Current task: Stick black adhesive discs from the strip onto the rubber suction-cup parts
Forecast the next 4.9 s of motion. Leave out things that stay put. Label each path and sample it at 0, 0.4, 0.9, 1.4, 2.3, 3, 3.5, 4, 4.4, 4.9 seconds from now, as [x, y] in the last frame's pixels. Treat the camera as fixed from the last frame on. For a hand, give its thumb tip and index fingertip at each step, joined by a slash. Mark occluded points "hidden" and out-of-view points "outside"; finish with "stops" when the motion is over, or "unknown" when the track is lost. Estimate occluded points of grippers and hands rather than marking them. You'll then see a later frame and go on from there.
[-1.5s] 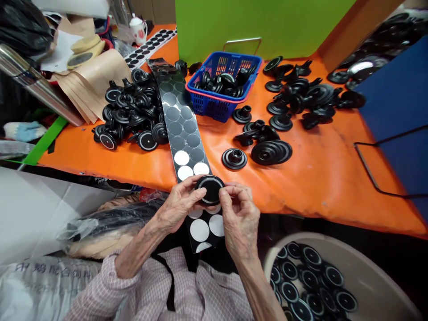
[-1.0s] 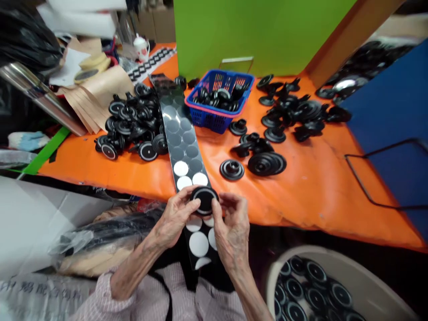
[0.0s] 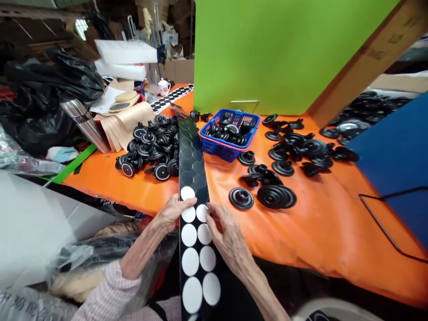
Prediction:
long strip of adhesive discs: [195, 192] [188, 195] [186, 193] [186, 193] [186, 193] [186, 193] [186, 193] [186, 193] [186, 193] [190, 195]
black rubber suction cup: [241, 198] [241, 198] [241, 198] [249, 197] [230, 222] [230, 223] [226, 221] [224, 213] [239, 116] hidden
black adhesive disc: [201, 193] [211, 202] [225, 215] [280, 236] [233, 223] [231, 223] [226, 221] [224, 212] [239, 114] hidden
black adhesive disc: [187, 178] [187, 178] [187, 178] [187, 178] [187, 178] [187, 178] [187, 178] [187, 178] [187, 178] [182, 186]
left hand: [202, 199]/[198, 200] [194, 204]/[192, 207] [228, 206]/[222, 209] [253, 196]/[254, 193] [230, 229]/[235, 213] [234, 231]/[239, 216] [228, 222]/[229, 211] [227, 207]/[228, 202] [209, 130]/[205, 126] [185, 192]/[185, 190]
right hand: [209, 213]/[206, 203] [209, 201]/[204, 199] [228, 220]/[227, 209] [292, 237]/[285, 242] [248, 223]/[242, 226] [244, 222]/[240, 226] [236, 224]/[236, 226] [232, 206]/[232, 215] [246, 129]/[247, 137] [185, 194]/[184, 185]

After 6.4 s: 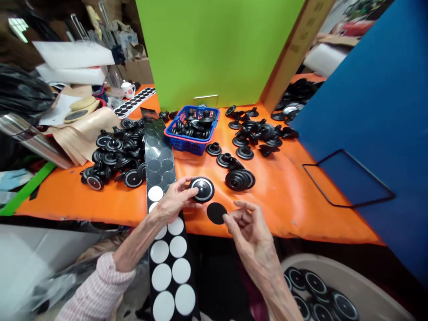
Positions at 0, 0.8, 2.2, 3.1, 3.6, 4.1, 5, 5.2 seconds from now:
black rubber suction cup: [201, 190] [194, 214] [192, 162] hidden hidden hidden hidden hidden
black rubber suction cup: [236, 180] [236, 180] [236, 180] [236, 180] [236, 180] [236, 180] [236, 180] [226, 179]
black rubber suction cup: [247, 179] [247, 179] [247, 179] [247, 179] [247, 179] [247, 179] [237, 179] [234, 179]
black adhesive disc: [217, 213] [193, 214] [191, 161] hidden hidden hidden hidden hidden
black adhesive disc: [169, 178] [169, 178] hidden [168, 193] [189, 189] [208, 205] [247, 182] [256, 172]
left hand: [202, 187]/[198, 180] [192, 222]/[194, 201] [192, 156]/[191, 151] [165, 198]/[167, 194] [162, 194]/[156, 191] [205, 194]/[204, 198] [226, 194]/[219, 172] [231, 189]/[225, 169]
right hand: [226, 216]/[228, 210] [204, 212]/[203, 218] [196, 155]/[201, 164] [174, 195]/[173, 194] [193, 191]/[190, 196] [208, 209]/[208, 197] [256, 184]/[258, 185] [254, 186]/[260, 179]

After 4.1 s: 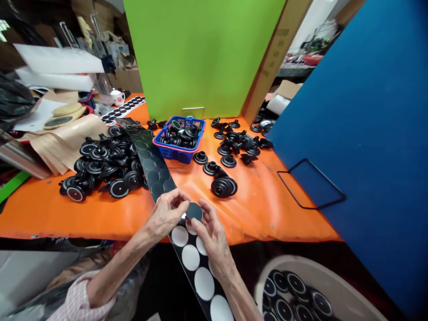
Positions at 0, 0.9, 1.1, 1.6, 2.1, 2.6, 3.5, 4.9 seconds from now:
black rubber suction cup: [221, 187] [221, 187] [211, 186] [193, 196] [172, 213] [170, 225] [168, 229] [169, 210]
black rubber suction cup: [231, 186] [221, 186] [219, 186] [207, 193] [194, 186] stops
black adhesive disc: [193, 212] [229, 188] [236, 179] [222, 192] [204, 208] [183, 231] [172, 228] [171, 209]
left hand: [191, 202]/[190, 206] [211, 200]/[205, 180] [216, 196]/[211, 177] [203, 204]/[199, 190] [175, 215]/[178, 209] [177, 225]/[179, 212] [175, 236]/[179, 212] [175, 201]/[178, 195]
right hand: [194, 216]/[194, 204] [237, 191]/[239, 191] [236, 192]/[241, 186] [214, 192]/[220, 183] [212, 210]/[211, 208] [195, 226]/[196, 230] [187, 224]/[186, 232] [180, 203]/[185, 211]

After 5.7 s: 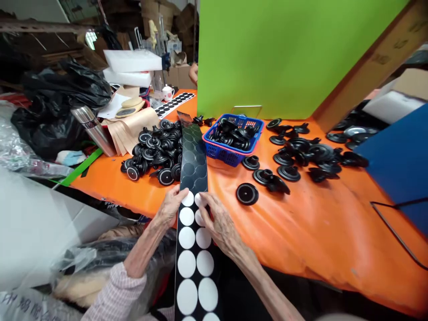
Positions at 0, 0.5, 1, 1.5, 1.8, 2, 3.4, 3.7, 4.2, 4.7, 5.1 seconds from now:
black rubber suction cup: [247, 193] [247, 193] [247, 193] [251, 198] [238, 213] [234, 219] [233, 226] [230, 226] [227, 224] [242, 134] [245, 132]
black adhesive disc: [188, 183] [193, 185] [227, 201] [277, 235] [267, 236] [265, 236] [235, 226] [232, 226] [229, 223] [246, 130] hidden
left hand: [194, 191]/[193, 189] [197, 194]/[197, 193] [229, 203]/[225, 201] [254, 199]/[251, 195] [249, 214]/[238, 209] [244, 220]/[235, 210] [237, 235]/[240, 215] [234, 224]/[236, 217] [232, 221]/[230, 215] [245, 122]/[235, 121] [189, 188]/[182, 186]
right hand: [201, 206]/[196, 194] [203, 189]/[198, 186] [232, 212]/[228, 204] [283, 241]/[274, 240] [277, 242]/[276, 237] [274, 241]/[272, 246] [248, 227]/[243, 235] [245, 228]/[242, 235] [241, 226]/[244, 227] [251, 127]/[253, 139] [219, 190]/[215, 187]

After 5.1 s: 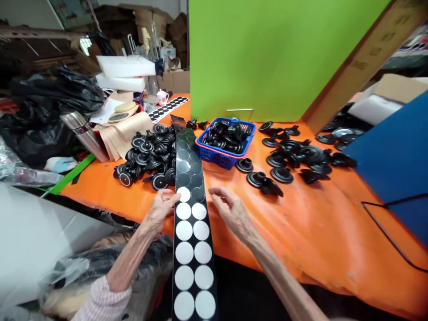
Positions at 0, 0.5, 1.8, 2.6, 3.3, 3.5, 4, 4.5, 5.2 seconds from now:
black rubber suction cup: [271, 187] [271, 187] [228, 216] [221, 228] [223, 233] [222, 233] [219, 233] [216, 233] [227, 162]
black adhesive disc: [198, 194] [201, 196] [240, 206] [245, 237] [225, 234] [224, 234] [221, 233] [218, 233] [230, 158]
left hand: [182, 194]/[175, 192] [192, 199]/[192, 194] [230, 203]/[231, 208] [226, 231]/[225, 215] [225, 242]/[227, 221] [225, 242]/[226, 221] [223, 232]/[221, 222] [220, 231]/[217, 221] [230, 155]/[229, 150]
right hand: [212, 195]/[208, 192] [204, 198]/[200, 197] [241, 228]/[243, 213] [256, 239]/[255, 247] [237, 235]/[234, 243] [236, 235]/[234, 244] [233, 235]/[232, 244] [232, 237]/[229, 243] [233, 151]/[235, 164]

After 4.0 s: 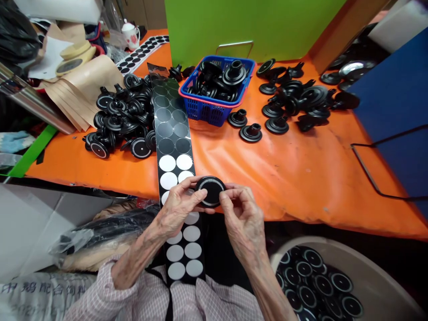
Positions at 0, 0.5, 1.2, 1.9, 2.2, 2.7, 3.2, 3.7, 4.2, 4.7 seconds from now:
black rubber suction cup: [210, 192] [208, 192] [221, 99] hidden hidden hidden hidden hidden hidden hidden
black rubber suction cup: [251, 133] [251, 133] [251, 133] [251, 133] [251, 133] [251, 133] [235, 150] [215, 173] [207, 190] [209, 196]
black adhesive disc: [211, 192] [208, 192] [220, 101] hidden hidden hidden hidden hidden hidden hidden
black adhesive disc: [166, 146] [166, 146] [167, 145] [169, 144] [187, 136] [221, 148] [237, 154] [257, 161] [230, 201] [208, 200]
left hand: [213, 190]/[211, 180] [209, 189]/[206, 180] [220, 98]/[219, 93] [172, 150]/[172, 150] [168, 153]/[165, 152] [217, 149]/[213, 148] [234, 155]/[229, 151] [219, 165]/[210, 169] [209, 198]/[206, 177] [208, 208]/[206, 183]
right hand: [223, 192]/[223, 200] [222, 194]/[220, 199] [223, 88]/[227, 109] [171, 152]/[170, 145] [191, 141]/[185, 145] [226, 146]/[224, 152] unknown

